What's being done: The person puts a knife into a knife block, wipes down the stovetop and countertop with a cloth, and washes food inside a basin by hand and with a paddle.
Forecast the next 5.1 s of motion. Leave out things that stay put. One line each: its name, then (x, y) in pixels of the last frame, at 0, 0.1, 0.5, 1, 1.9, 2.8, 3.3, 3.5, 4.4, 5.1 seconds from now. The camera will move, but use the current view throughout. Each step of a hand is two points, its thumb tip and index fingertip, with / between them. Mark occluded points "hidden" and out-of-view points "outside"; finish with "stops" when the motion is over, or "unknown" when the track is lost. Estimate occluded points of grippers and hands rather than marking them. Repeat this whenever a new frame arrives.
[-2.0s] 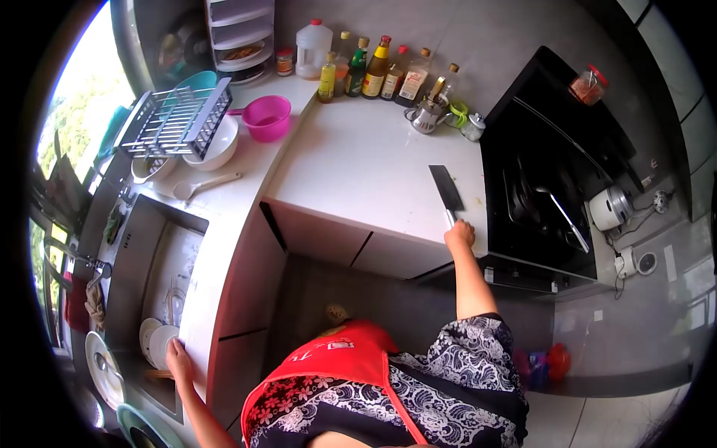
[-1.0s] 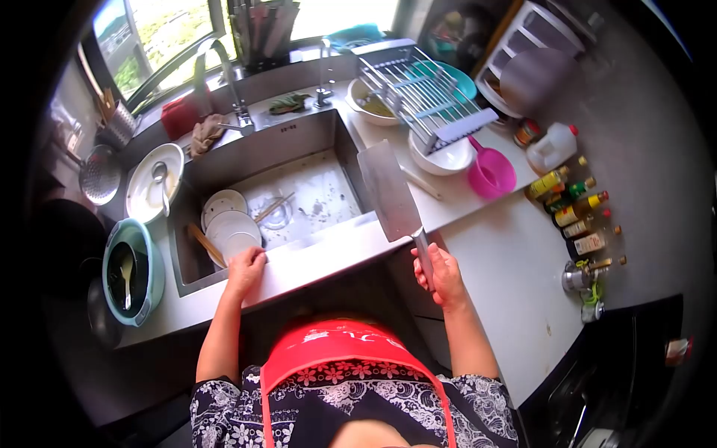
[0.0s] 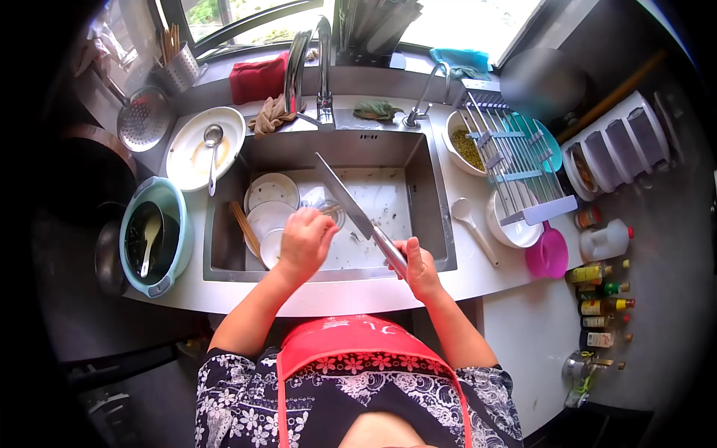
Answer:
steel cleaver: (358, 215) (372, 206) (349, 196) (339, 199) (345, 165) outside outside outside outside hidden
beige cleaning cloth: (271, 115) (271, 115) (271, 115) (271, 115) (271, 115) (271, 115) (271, 115) (271, 115) (271, 115) (324, 188)
left hand: (332, 230)/(332, 226) (314, 229)/(316, 221) (340, 200)/(355, 224) (336, 215)/(334, 235) (333, 198)/(330, 215) (289, 236)/(291, 252) (287, 238)/(291, 252) (287, 238)/(291, 251) (284, 141)/(273, 114) (314, 210)/(308, 180)
right hand: (413, 239)/(387, 252) (421, 236)/(394, 244) (386, 256)/(395, 238) (381, 257)/(387, 244) (392, 187)/(392, 178) outside outside outside outside (312, 197)/(311, 198)

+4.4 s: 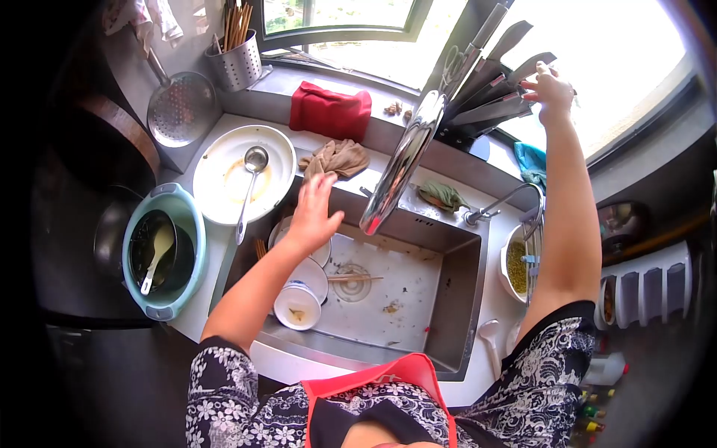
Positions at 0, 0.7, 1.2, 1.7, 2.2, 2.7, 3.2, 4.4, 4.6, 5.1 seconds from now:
beige cleaning cloth: (335, 159) (365, 270) (346, 314) (432, 446) outside outside outside outside outside hidden
left hand: (337, 212)/(333, 178) (351, 312)/(353, 272) (376, 323)/(382, 310) outside outside/(467, 444) (460, 417)/(461, 408) outside outside outside outside
right hand: (538, 60)/(535, 71) (355, 301)/(351, 295) (352, 365)/(349, 367) outside outside outside outside outside outside unknown

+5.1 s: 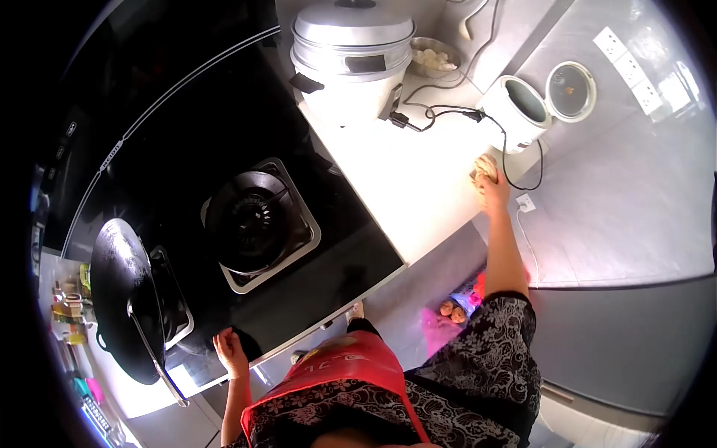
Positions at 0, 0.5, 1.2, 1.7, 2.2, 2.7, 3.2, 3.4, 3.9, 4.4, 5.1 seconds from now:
beige cleaning cloth: (484, 171) (406, 196) (461, 143) (337, 142) (299, 129) (316, 203) (292, 161) (237, 149) (176, 252) (182, 280) (195, 321)
left hand: (232, 335)/(230, 331) (239, 333)/(232, 330) (239, 332)/(230, 329) (241, 333)/(228, 328) (242, 332)/(228, 327) (240, 334)/(229, 329) (242, 334)/(227, 329) (241, 334)/(228, 330) (241, 335)/(228, 329) (239, 336)/(227, 332) (231, 377)/(223, 373)
right hand: (478, 176)/(483, 169) (413, 209)/(421, 189) (449, 152)/(462, 143) (340, 148)/(346, 137) (296, 140)/(299, 124) (335, 219)/(321, 199) (301, 168)/(292, 150) (238, 154)/(243, 147) (182, 253)/(175, 245) (183, 274)/(174, 265) (202, 318)/(193, 313)

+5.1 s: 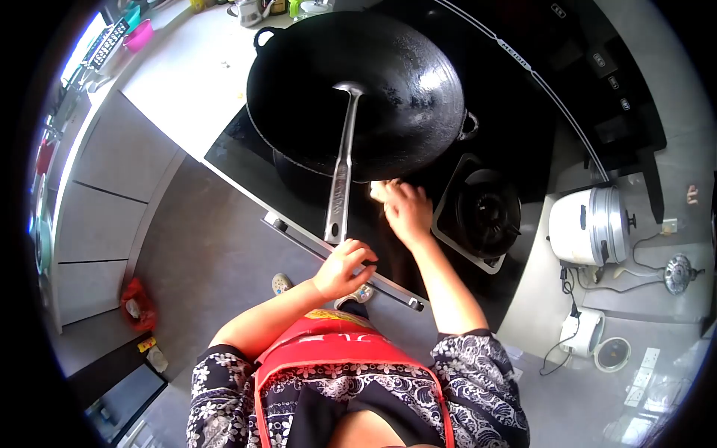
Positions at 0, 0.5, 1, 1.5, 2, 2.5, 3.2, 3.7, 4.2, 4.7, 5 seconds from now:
beige cleaning cloth: (382, 190) (390, 202) (381, 223) (403, 248) (248, 128) (356, 226) (262, 142) (238, 116) (199, 94) (195, 102) (165, 94)
left hand: (370, 269)/(372, 259) (237, 245)/(240, 245) (250, 235)/(253, 235) (206, 214)/(210, 216) (160, 162)/(162, 164) (169, 142)/(171, 144) (156, 83)/(159, 84) (155, 74)/(159, 76) (146, 80)/(149, 81) (141, 81)/(144, 82) (134, 79)/(138, 79)
right hand: (393, 200)/(393, 187) (370, 214)/(387, 197) (382, 225)/(391, 212) (391, 256)/(415, 245) (239, 146)/(255, 124) (350, 217)/(374, 215) (261, 137)/(280, 129) (234, 114)/(257, 106) (191, 110)/(204, 87) (184, 116)/(198, 97) (164, 109)/(163, 88)

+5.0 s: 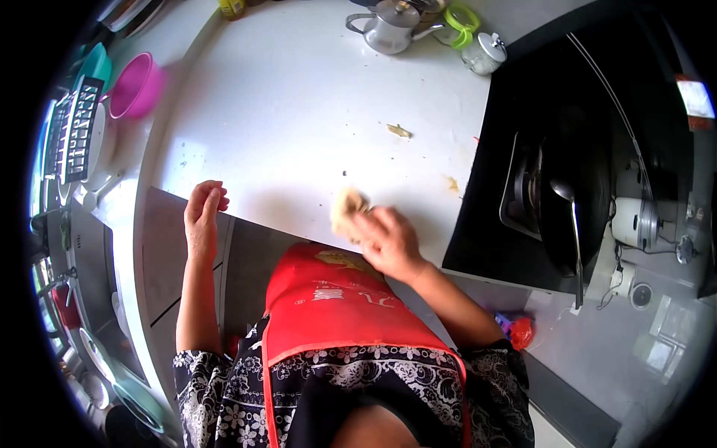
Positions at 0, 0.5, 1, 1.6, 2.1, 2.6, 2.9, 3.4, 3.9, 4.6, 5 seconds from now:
beige cleaning cloth: (351, 214) (325, 141) (323, 183) (498, 223) (495, 198) (477, 175) (481, 169) (546, 101) (509, 130) (497, 136) (480, 150)
left hand: (217, 190)/(222, 184) (197, 189)/(202, 182) (284, 229)/(290, 246) (250, 185)/(252, 175) (245, 163)/(247, 154) (308, 179)/(314, 170) (467, 194)/(461, 170) (542, 108)/(547, 94) (508, 122)/(506, 118) (503, 156)/(511, 153) (495, 173)/(492, 169)
right hand: (361, 236)/(353, 212) (332, 168)/(316, 151) (339, 203)/(320, 188) (492, 220)/(508, 210) (493, 187)/(503, 181) (469, 186)/(487, 172) (466, 182)/(493, 170) (466, 232)/(483, 218) (460, 231)/(478, 216) unknown

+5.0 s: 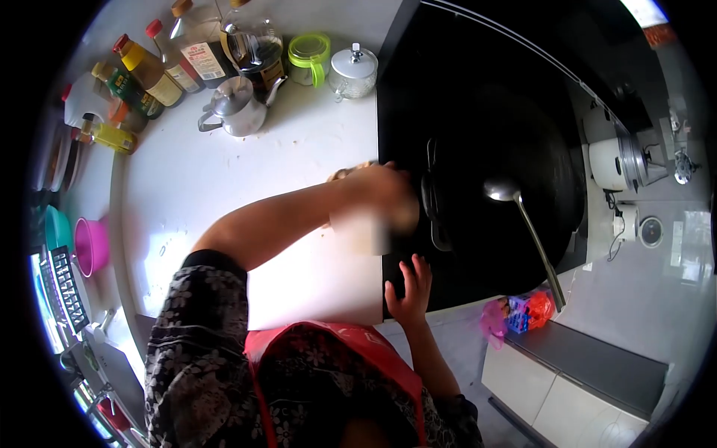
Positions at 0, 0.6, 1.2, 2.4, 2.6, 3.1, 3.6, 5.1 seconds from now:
beige cleaning cloth: (379, 190) (382, 210) (370, 220) (366, 233) (362, 258) (407, 244) (312, 230) (312, 152)
left hand: (403, 209)/(401, 203) (410, 247)/(424, 242) (397, 255)/(407, 248) (368, 232)/(383, 200) (354, 268)/(357, 230) (206, 274)/(192, 252) (166, 290)/(152, 280) (172, 184)/(167, 172)
right hand: (391, 283)/(404, 264) (407, 291)/(416, 282) (410, 291)/(418, 283) (400, 279)/(387, 268) (397, 268)/(360, 259) (403, 254)/(419, 233) (313, 230)/(317, 206) (315, 154)/(319, 130)

